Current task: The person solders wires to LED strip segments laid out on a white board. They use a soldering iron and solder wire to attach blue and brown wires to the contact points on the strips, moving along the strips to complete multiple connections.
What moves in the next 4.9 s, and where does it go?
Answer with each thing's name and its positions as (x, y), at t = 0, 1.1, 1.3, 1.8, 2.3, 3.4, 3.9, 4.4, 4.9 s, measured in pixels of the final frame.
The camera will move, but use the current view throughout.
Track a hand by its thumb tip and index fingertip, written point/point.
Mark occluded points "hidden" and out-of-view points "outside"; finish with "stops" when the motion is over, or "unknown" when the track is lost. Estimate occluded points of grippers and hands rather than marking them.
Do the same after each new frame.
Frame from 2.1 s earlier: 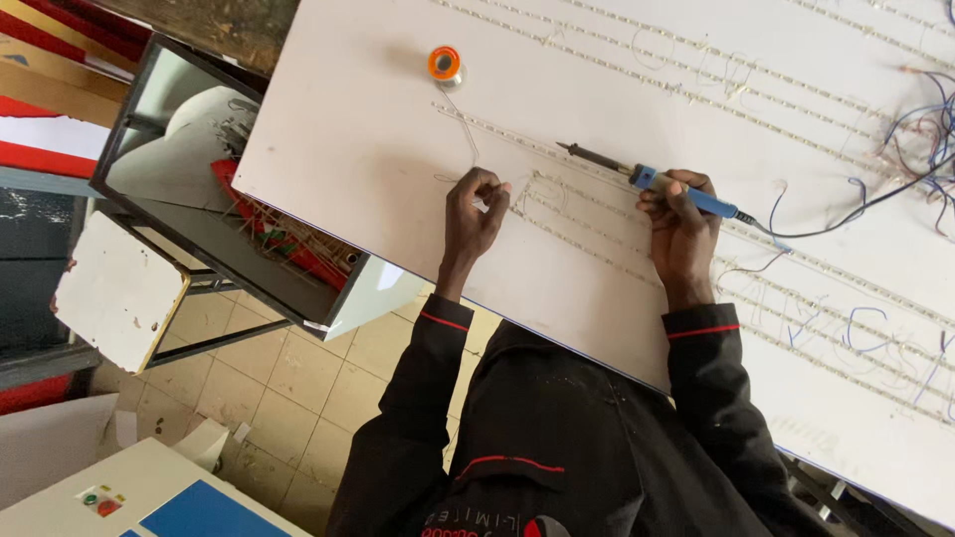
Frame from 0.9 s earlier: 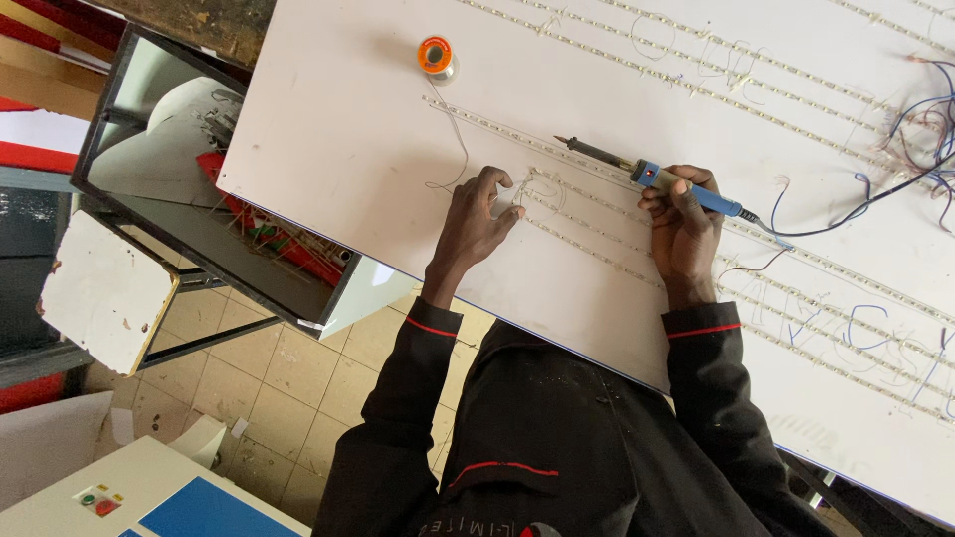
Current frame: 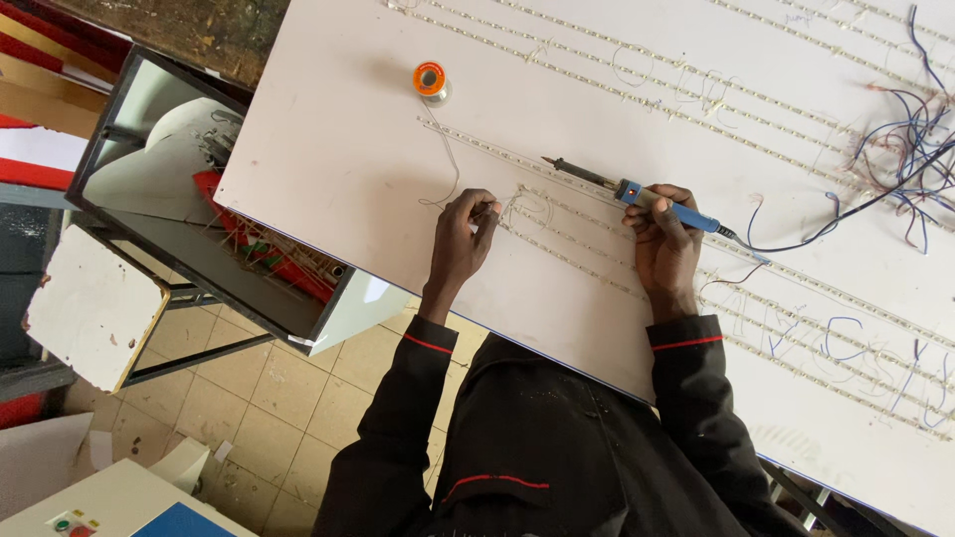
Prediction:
blue soldering iron: (634, 194) (633, 193) (634, 196) (622, 204) (618, 207) (609, 207) (606, 214) (610, 209) (602, 217)
left hand: (498, 207)/(496, 203) (496, 207)/(485, 218) (493, 208)/(483, 222) (493, 212)/(482, 229) (491, 206)/(481, 221) stops
right hand: (661, 200)/(658, 191) (663, 201)/(659, 191) (662, 201)/(659, 192) (650, 206)/(647, 197) (644, 208)/(641, 200) (623, 221)/(631, 209) (622, 222)/(628, 212) (628, 219)/(635, 205) (618, 224)/(623, 213)

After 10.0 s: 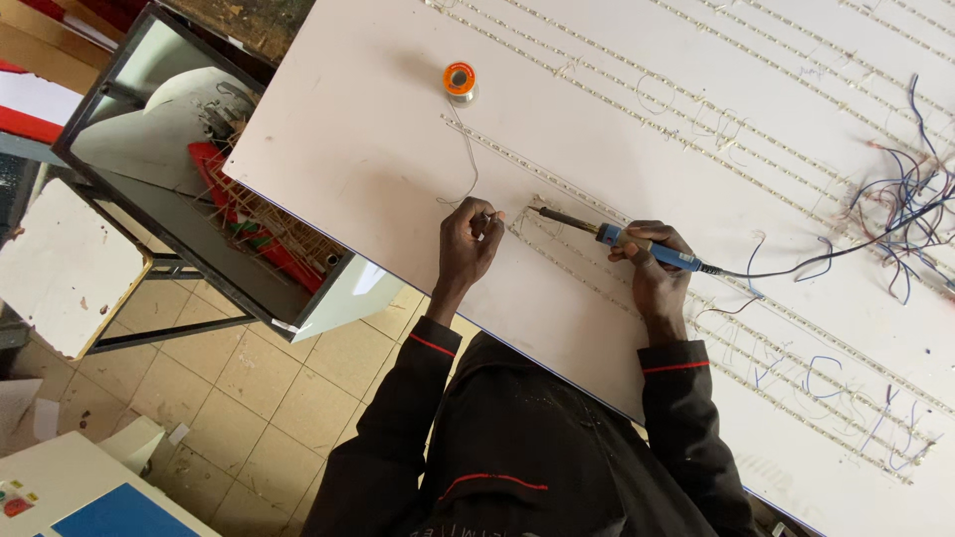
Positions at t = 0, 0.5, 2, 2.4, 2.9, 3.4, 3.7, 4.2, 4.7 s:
blue soldering iron: (612, 234) (638, 227) (608, 237) stops
left hand: (497, 218)/(494, 222) (503, 215)/(498, 219) (509, 225)/(506, 229) stops
right hand: (628, 244)/(633, 237) (668, 235)/(661, 229) (625, 245)/(628, 237) stops

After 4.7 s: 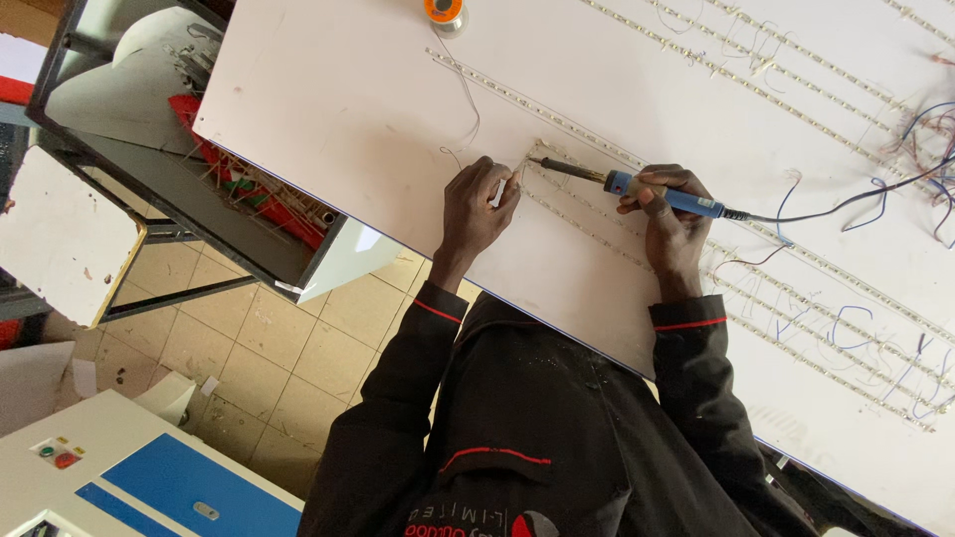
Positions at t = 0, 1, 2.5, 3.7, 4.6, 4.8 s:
blue soldering iron: (621, 183) (622, 183) (623, 183) (629, 181) (759, 121) (775, 118)
right hand: (643, 189)/(645, 180) (644, 188)/(645, 180) (647, 188)/(648, 178) (657, 183)/(655, 176) (809, 129)/(795, 128) (824, 123)/(816, 130)

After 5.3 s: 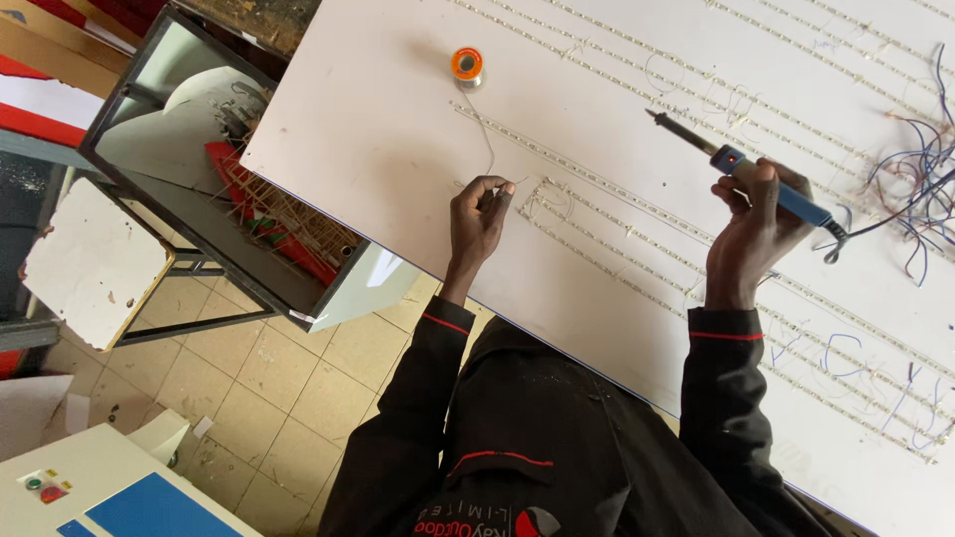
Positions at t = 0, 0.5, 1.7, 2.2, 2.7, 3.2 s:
blue soldering iron: (733, 161) (743, 205) outside outside (858, 251) (651, 222)
short blue wire: hidden hidden hidden (878, 226) (557, 172) (493, 199)
left hand: (510, 189)/(510, 193) (497, 183)/(502, 191) (873, 265)/(904, 268) (892, 257)/(890, 254) (574, 150)/(564, 149) (494, 202)/(499, 200)
right hand: (767, 167)/(759, 174) (790, 212)/(765, 209) outside outside (916, 270)/(894, 256) (696, 225)/(685, 216)

